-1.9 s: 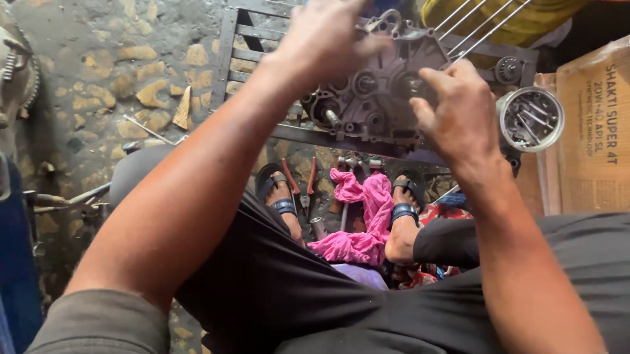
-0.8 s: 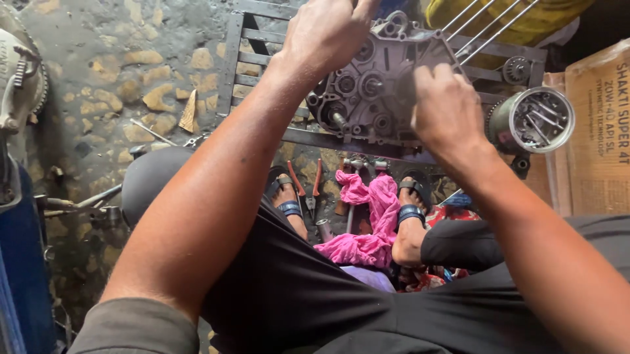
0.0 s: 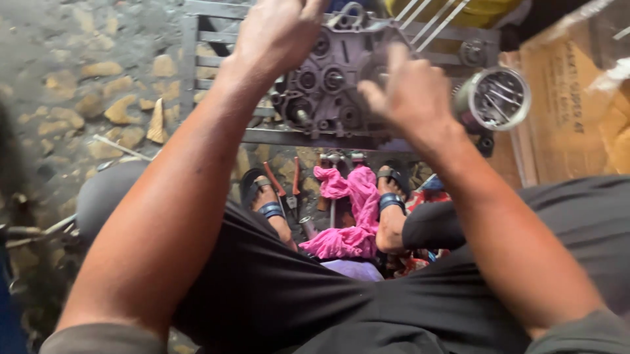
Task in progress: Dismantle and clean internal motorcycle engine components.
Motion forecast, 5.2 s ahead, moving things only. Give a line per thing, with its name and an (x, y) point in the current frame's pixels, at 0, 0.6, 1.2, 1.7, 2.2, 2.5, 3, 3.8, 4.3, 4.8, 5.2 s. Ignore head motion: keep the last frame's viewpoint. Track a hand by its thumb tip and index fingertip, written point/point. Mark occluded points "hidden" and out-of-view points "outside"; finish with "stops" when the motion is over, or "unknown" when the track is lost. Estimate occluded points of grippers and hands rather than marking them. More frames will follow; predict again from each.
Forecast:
splined crankshaft with gear: (380, 75) (391, 63) stops
left hand: (322, 4)/(317, 1) outside/(310, 17) outside outside (405, 13)/(395, 8) (463, 88)/(461, 91) (457, 95)/(456, 101) (467, 116)/(465, 116) (464, 110)/(473, 114) (482, 115)/(474, 117) (490, 114)/(488, 114)
right hand: (368, 89)/(393, 69) (461, 37)/(477, 46) (522, 79)/(517, 77) (502, 98)/(500, 94) (495, 82)/(497, 74) (484, 83)/(490, 68) (489, 109)/(492, 104) (504, 124)/(492, 112) (499, 122)/(484, 112) (498, 120)/(484, 107) (496, 115)/(487, 112)

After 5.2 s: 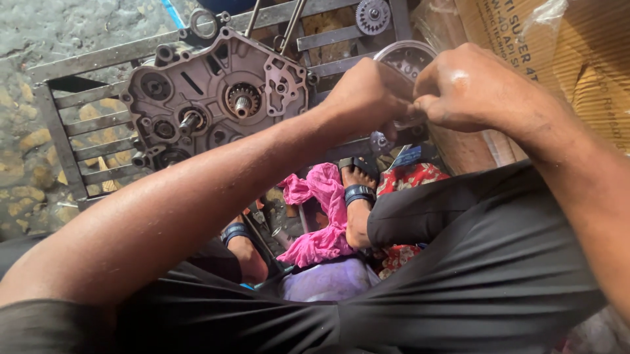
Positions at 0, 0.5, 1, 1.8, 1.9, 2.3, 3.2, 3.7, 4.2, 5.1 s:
left hand: (413, 111)/(415, 107) (411, 108)/(418, 100) (400, 115)/(411, 110) (396, 112)/(395, 113) (395, 110)/(396, 112) (406, 98)/(408, 94) (384, 95)/(381, 95) (408, 57)/(429, 85) (376, 45)/(407, 77) (374, 41)/(400, 72)
right hand: (429, 103)/(422, 95) (428, 95)/(431, 92) (448, 79)/(449, 82) (443, 96)/(451, 82) (441, 109)/(443, 98) (436, 117)/(420, 105) (416, 110)/(416, 107) (431, 87)/(428, 74) (433, 116)/(430, 110) (421, 100)/(430, 116)

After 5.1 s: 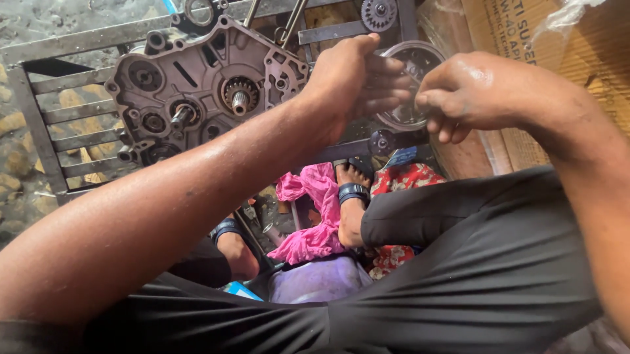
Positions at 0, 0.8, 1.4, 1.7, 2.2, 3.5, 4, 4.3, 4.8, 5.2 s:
handful of small steel bolts: (384, 81) (377, 83) (403, 71) (415, 86) (397, 83) hidden hidden hidden hidden hidden
left hand: (370, 36)/(396, 69) (376, 37)/(395, 68) (390, 47)/(398, 75) (419, 93)/(418, 81) (387, 62)/(389, 86) (360, 38)/(350, 66) (373, 59)/(356, 88) (373, 62)/(354, 90) (371, 59)/(355, 86) (370, 57)/(360, 87)
right hand: (416, 99)/(424, 116) (437, 121)/(417, 103) (445, 93)/(446, 85) (446, 85)/(445, 84) (456, 65)/(462, 56) (389, 108)/(386, 101) (392, 105)/(392, 105) (397, 69)/(405, 57) (378, 113)/(380, 111) (379, 108)/(379, 111)

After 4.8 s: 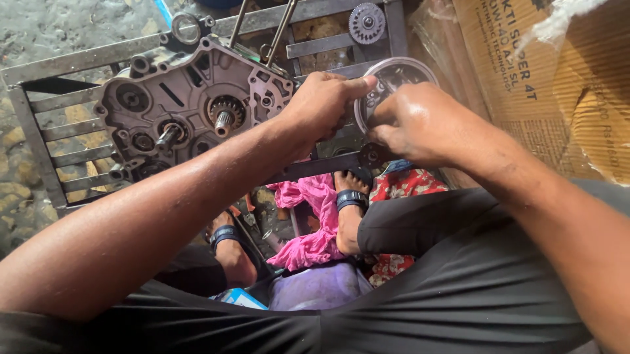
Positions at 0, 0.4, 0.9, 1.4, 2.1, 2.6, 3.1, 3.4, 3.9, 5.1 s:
left hand: (372, 79)/(355, 107) (371, 77)/(360, 108) (348, 61)/(354, 104) (187, 72)/(235, 95) outside/(57, 50) (49, 64)/(103, 94) (63, 70)/(112, 94) (66, 73)/(112, 97) (72, 74)/(122, 96) (50, 68)/(144, 76)
right hand: (379, 135)/(382, 132) (380, 131)/(380, 133) (391, 125)/(388, 119) (176, 151)/(185, 126) outside/(21, 97) (137, 113)/(141, 107) (155, 96)/(162, 85) (159, 93)/(166, 85) (152, 81)/(157, 61) (175, 152)/(189, 148)

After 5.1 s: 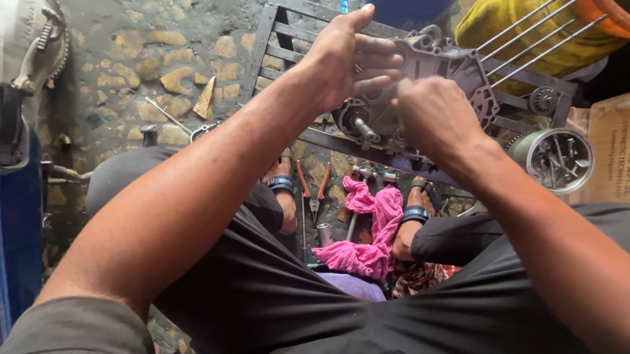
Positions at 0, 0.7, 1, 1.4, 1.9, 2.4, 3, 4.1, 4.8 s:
handful of small steel bolts: (357, 69) (368, 80) (367, 82) (363, 83) (354, 75) (358, 71) (357, 73) hidden hidden
left hand: (365, 8)/(391, 48) (383, 23)/(404, 64) (388, 34)/(400, 57) (383, 32)/(398, 62) (367, 23)/(381, 52) (368, 21)/(383, 50) (368, 22)/(384, 50) (377, 16)/(408, 55) (402, 30)/(406, 47)
right hand: (398, 107)/(408, 109) (385, 86)/(372, 65) (391, 83)/(390, 72) (400, 68)/(399, 68) (403, 72)/(399, 71) (400, 69)/(403, 70) (407, 64)/(406, 53) (388, 69)/(385, 72) (412, 34)/(410, 30)

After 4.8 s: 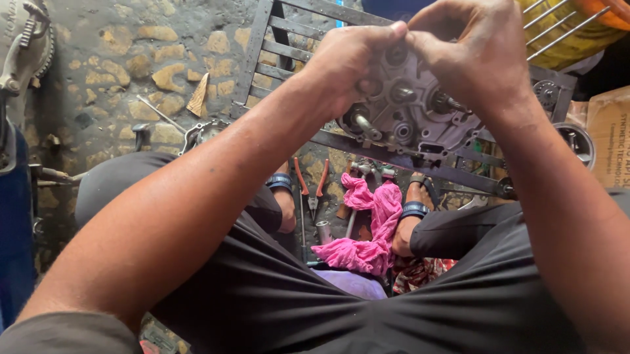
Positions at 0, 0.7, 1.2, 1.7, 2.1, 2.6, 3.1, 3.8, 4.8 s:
left hand: (401, 26)/(405, 43) (373, 15)/(386, 33) (378, 21)/(390, 39) (379, 22)/(390, 40) (378, 24)/(391, 43) (378, 26)/(392, 43) (378, 29)/(392, 46) (379, 26)/(395, 41) (365, 16)/(389, 45)
right hand: (412, 30)/(410, 26) (396, 43)/(404, 39) (393, 41)/(403, 38) (394, 42)/(402, 41) (394, 42)/(399, 38) (396, 38)/(402, 34) (403, 39)/(412, 38) (405, 40)/(411, 40) (411, 29)/(418, 31)

